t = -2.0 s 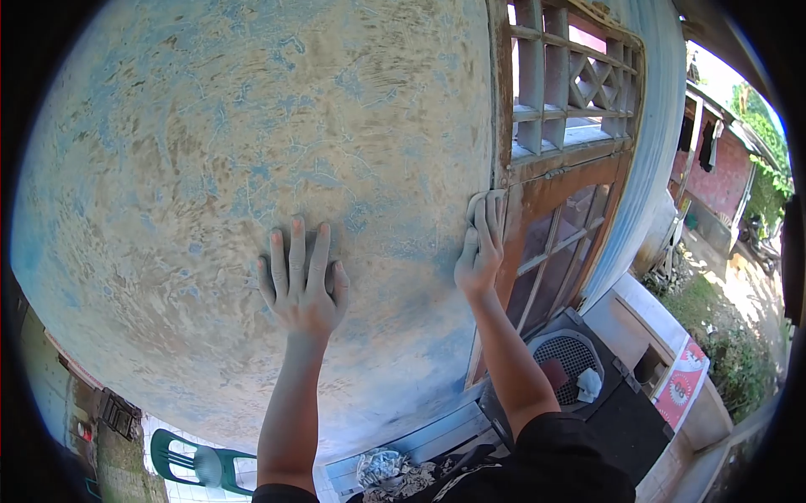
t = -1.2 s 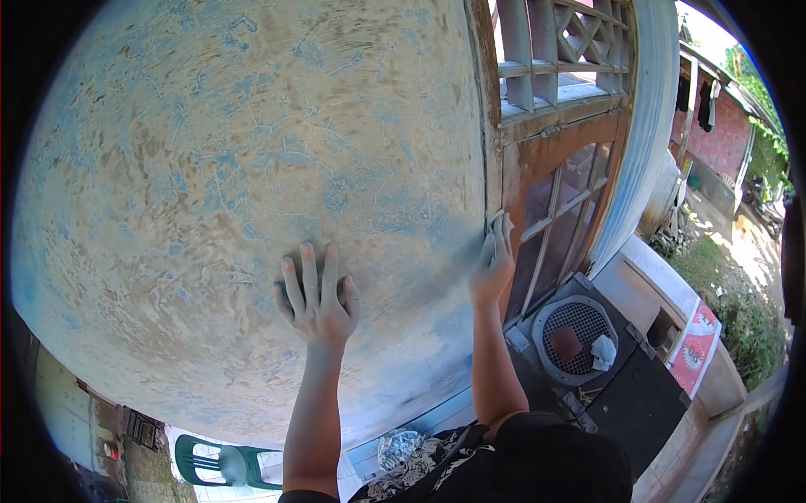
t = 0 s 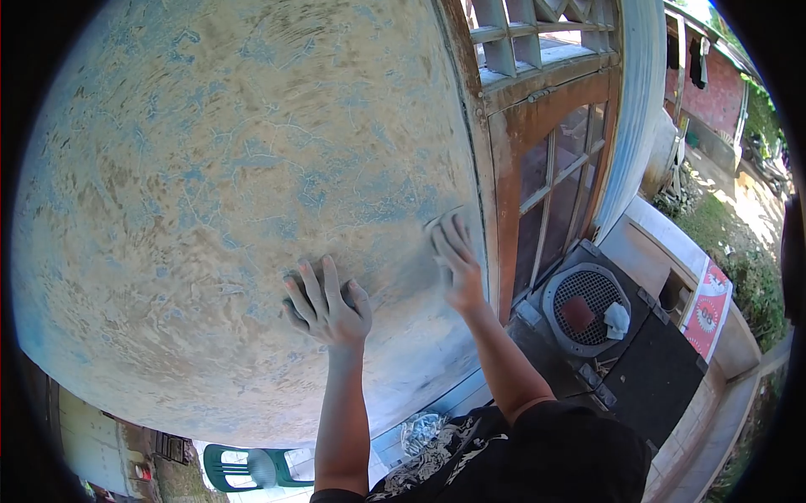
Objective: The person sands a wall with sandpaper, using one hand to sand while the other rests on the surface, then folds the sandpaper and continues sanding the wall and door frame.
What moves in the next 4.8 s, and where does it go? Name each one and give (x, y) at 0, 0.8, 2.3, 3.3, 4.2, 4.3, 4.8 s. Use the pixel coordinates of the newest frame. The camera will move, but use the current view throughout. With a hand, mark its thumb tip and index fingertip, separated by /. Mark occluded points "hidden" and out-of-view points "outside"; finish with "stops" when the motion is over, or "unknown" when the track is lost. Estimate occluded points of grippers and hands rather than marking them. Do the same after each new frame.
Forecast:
folded dusty sandpaper: (445, 226) (482, 228) (494, 235) (432, 219) (424, 231) (469, 219) (463, 218)
left hand: (350, 282)/(321, 257) (358, 285)/(323, 258) (349, 251)/(342, 218) (352, 257)/(351, 234) stops
right hand: (438, 252)/(435, 226) (480, 228)/(473, 215) (494, 235)/(483, 227) (439, 244)/(436, 211) (439, 249)/(432, 221) (469, 236)/(472, 210) (454, 240)/(459, 209)

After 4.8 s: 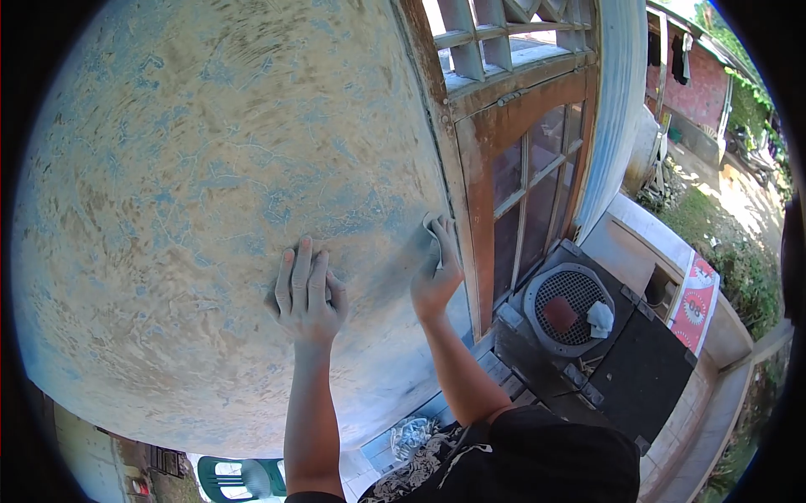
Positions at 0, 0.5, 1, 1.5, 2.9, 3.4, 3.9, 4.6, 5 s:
folded dusty sandpaper: (433, 226) (414, 227) (407, 239) (385, 247) (367, 293) (343, 323) (444, 269) (383, 279) (410, 272)
left hand: (324, 273)/(321, 253) (328, 273)/(324, 254) (328, 274)/(326, 254) (328, 275)/(326, 257) (292, 299)/(304, 290) (308, 292)/(317, 280) (332, 278)/(340, 266) (343, 274)/(351, 264) (343, 286)/(350, 274)
right hand: (425, 249)/(428, 218) (408, 256)/(410, 224) (417, 259)/(417, 232) (396, 269)/(386, 244) (363, 310)/(371, 286) (336, 341)/(337, 317) (409, 279)/(422, 257) (377, 296)/(387, 269) (399, 287)/(410, 262)

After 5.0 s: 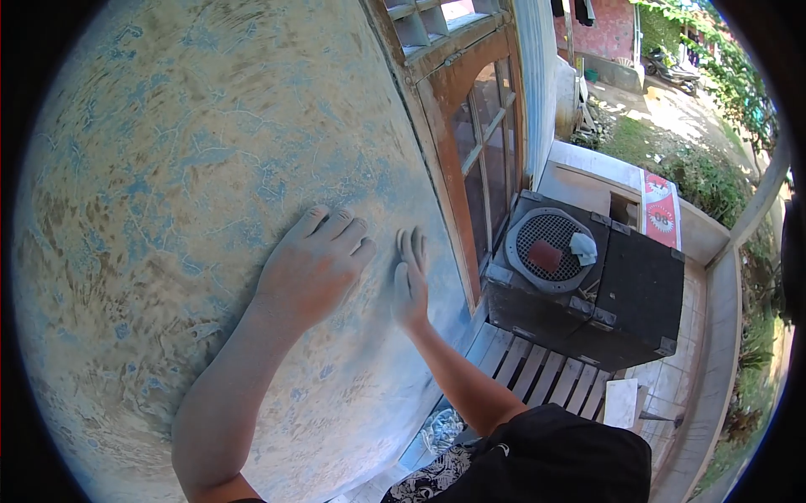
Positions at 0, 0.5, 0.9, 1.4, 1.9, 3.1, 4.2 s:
folded dusty sandpaper: (405, 244) (422, 256) (414, 247) (408, 219) (396, 245) (428, 279) (419, 212)
left hand: (352, 264)/(357, 248) (353, 275)/(358, 259) (354, 279)/(359, 265) (344, 269)/(346, 257) (345, 268)/(351, 252) (343, 267)/(357, 234) (346, 271)/(364, 225)
right hand: (399, 262)/(402, 235) (414, 270)/(423, 244) (402, 261)/(411, 236) (401, 238)/(410, 212) (403, 258)/(411, 234) (415, 284)/(416, 263) (414, 229)/(417, 207)

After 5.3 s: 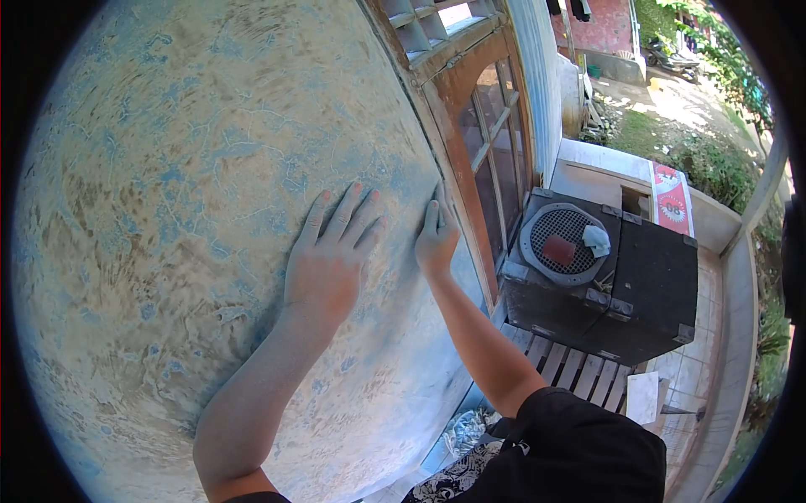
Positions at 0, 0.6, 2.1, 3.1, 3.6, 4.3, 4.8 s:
folded dusty sandpaper: (440, 199) (391, 232) (385, 235) (389, 241) (406, 207) (390, 177) (375, 156)
left hand: (367, 257)/(382, 218) (359, 258)/(376, 217) (347, 233)/(361, 186) (346, 234)/(346, 159) (339, 240)/(356, 183) (281, 256)/(289, 196) (282, 253)/(290, 199)
right hand: (432, 202)/(440, 184) (390, 251)/(390, 222) (386, 262)/(381, 235) (391, 258)/(388, 236) (399, 230)/(396, 201) (380, 199)/(383, 162) (369, 182)/(361, 149)

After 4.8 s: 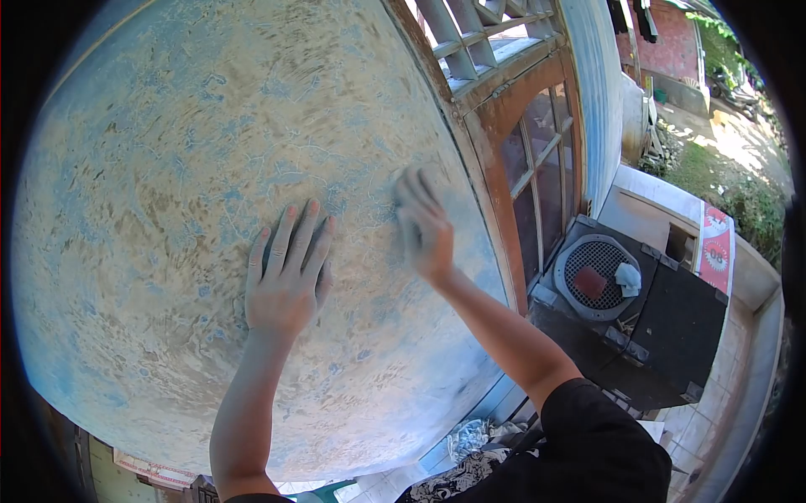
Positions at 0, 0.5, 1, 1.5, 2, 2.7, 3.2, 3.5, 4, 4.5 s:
folded dusty sandpaper: (408, 186) (383, 193) (385, 184) (351, 214) (341, 213) (374, 124) (406, 137) (397, 160) (396, 137) (371, 125)
left hand: (318, 260)/(329, 219) (314, 266)/(319, 227) (302, 266)/(305, 228) (292, 269)/(298, 232) (295, 275)/(289, 238) (307, 277)/(287, 247) (317, 282)/(292, 257) (335, 286)/(308, 264) (310, 278)/(281, 248) (294, 264)/(262, 234)
right hand: (401, 208)/(396, 180) (381, 219)/(373, 192) (383, 208)/(378, 178) (377, 232)/(363, 202) (364, 227)/(340, 210) (375, 158)/(360, 130) (403, 164)/(394, 138) (407, 184)/(388, 162) (397, 163)/(387, 136) (363, 158)/(353, 132)

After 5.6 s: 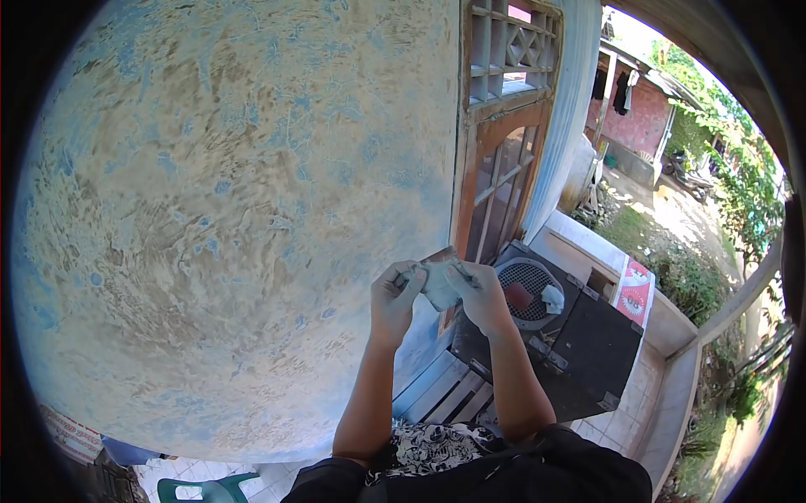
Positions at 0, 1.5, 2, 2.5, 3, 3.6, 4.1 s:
folded dusty sandpaper: (440, 279) (392, 290) (393, 308) (391, 311) (426, 284) (436, 234) (432, 250)
left hand: (418, 267)/(426, 269) (392, 299)/(390, 292) (410, 309)/(409, 305) (392, 305)/(394, 299) (398, 299)/(395, 293) (371, 238)/(386, 221) (368, 239)/(381, 222)
right hand: (445, 268)/(443, 278) (408, 319)/(407, 321) (415, 321)/(414, 319) (418, 314)/(421, 315) (435, 276)/(422, 273) (431, 240)/(438, 226) (425, 252)/(439, 240)

